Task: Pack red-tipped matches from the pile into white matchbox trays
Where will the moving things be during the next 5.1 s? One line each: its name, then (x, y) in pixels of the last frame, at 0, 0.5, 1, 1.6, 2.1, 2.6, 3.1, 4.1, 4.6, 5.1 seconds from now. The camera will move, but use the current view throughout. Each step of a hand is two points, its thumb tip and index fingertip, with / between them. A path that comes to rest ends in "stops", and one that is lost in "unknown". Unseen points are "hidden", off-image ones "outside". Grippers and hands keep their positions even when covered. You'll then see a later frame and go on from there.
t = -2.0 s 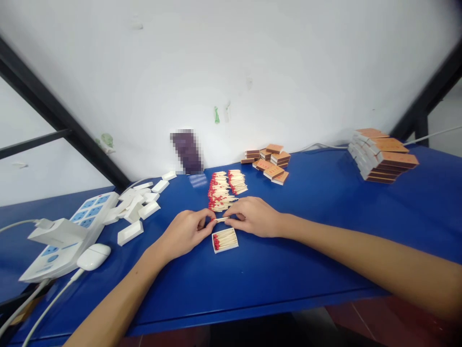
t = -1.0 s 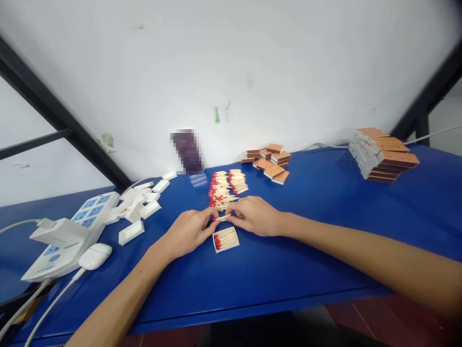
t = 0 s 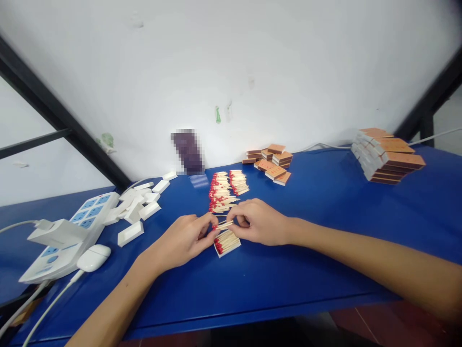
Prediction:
white matchbox tray: (227, 243) (226, 243) (226, 243) (226, 244) (228, 246) (225, 240) (227, 235) stops
small bunch of red-tipped matches: (224, 226) (227, 235) hidden hidden hidden hidden hidden hidden hidden hidden
left hand: (218, 231)/(215, 232) (219, 250)/(216, 240) (214, 223)/(215, 219) (215, 224)/(215, 221) (215, 223)/(213, 228) (214, 224)/(214, 228) (215, 223)/(212, 229) (217, 229)/(214, 231) (217, 226)/(214, 231) (227, 233)/(213, 231)
right hand: (233, 227)/(233, 229) (236, 237)/(236, 238) (235, 231)/(233, 234) (235, 234)/(233, 238) (234, 259)/(228, 243) (231, 249)/(224, 244) (231, 247)/(231, 229) (230, 244)/(222, 235) (229, 242)/(222, 232) (228, 246)/(226, 233)

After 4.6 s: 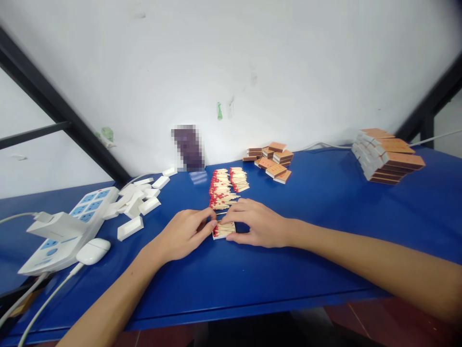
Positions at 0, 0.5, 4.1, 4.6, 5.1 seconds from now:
left hand: (216, 222)/(213, 227) (226, 230)/(212, 227) unknown
right hand: (228, 238)/(222, 228) (227, 242)/(225, 229) (227, 226)/(224, 219) (226, 225)/(220, 213) (227, 227)/(221, 211)

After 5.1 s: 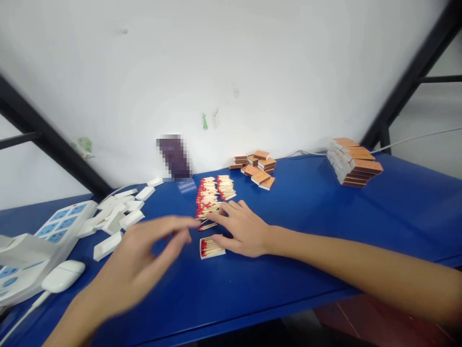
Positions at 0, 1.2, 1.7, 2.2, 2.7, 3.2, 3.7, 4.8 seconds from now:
white matchbox tray: (212, 248) (212, 248) (212, 248) (212, 248) (212, 248) (212, 248) (215, 249) (210, 258)
left hand: (189, 225)/(197, 219) (203, 223)/(204, 225) (206, 225)/(205, 230) (204, 226)/(206, 228) (200, 234)/(207, 228) (200, 241)/(209, 228) (199, 241)/(209, 227) (203, 247)/(210, 227)
right hand: (214, 238)/(209, 222) (218, 229)/(213, 222) (217, 229)/(212, 219) (216, 231)/(211, 224) (219, 229)/(212, 228) (227, 223)/(217, 224) (224, 224)/(216, 227) (217, 234)/(215, 228)

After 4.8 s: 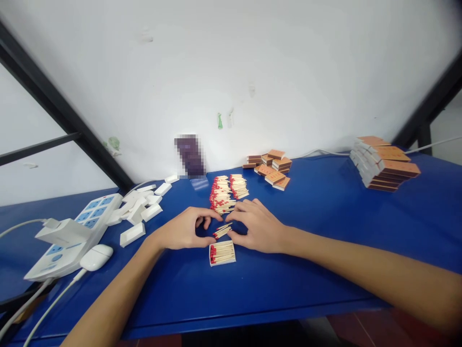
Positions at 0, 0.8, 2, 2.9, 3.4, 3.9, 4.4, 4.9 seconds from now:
small bunch of red-tipped matches: (223, 230) (222, 231) (224, 229) (225, 226) (226, 225) (226, 224) (224, 244) (221, 244)
left hand: (216, 242)/(222, 224) (219, 240)/(221, 221) (221, 229)/(220, 231) (223, 228)/(219, 230) (222, 227)/(218, 230) (222, 230)/(217, 232) (212, 248)/(210, 249) (207, 245)/(206, 243)
right hand: (229, 231)/(228, 224) (232, 229)/(227, 230) (229, 229)/(233, 230) (230, 226)/(232, 229) (230, 225)/(234, 227) (231, 225)/(234, 228) (231, 248)/(232, 249) (230, 246)/(232, 250)

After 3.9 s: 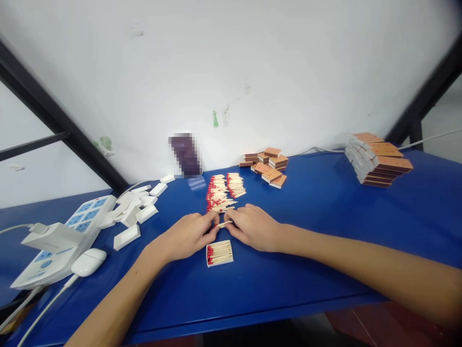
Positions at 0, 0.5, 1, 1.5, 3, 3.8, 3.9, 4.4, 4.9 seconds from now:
small bunch of red-tipped matches: (223, 224) (221, 244) (218, 244) hidden hidden hidden hidden hidden hidden
left hand: (219, 229)/(214, 232) (209, 249)/(207, 250) (204, 246)/(203, 244) (208, 240)/(206, 243) (221, 245)/(208, 244) (214, 252)/(197, 254) (214, 252)/(197, 255) (217, 245)/(200, 253) (217, 248)/(199, 253)
right hand: (228, 225)/(231, 227) (228, 248)/(229, 249) (227, 246)/(229, 250) (227, 246)/(225, 247) (227, 243)/(226, 245) (229, 237)/(222, 241) (230, 237)/(222, 241) (228, 240)/(223, 242) (228, 241)/(225, 244)

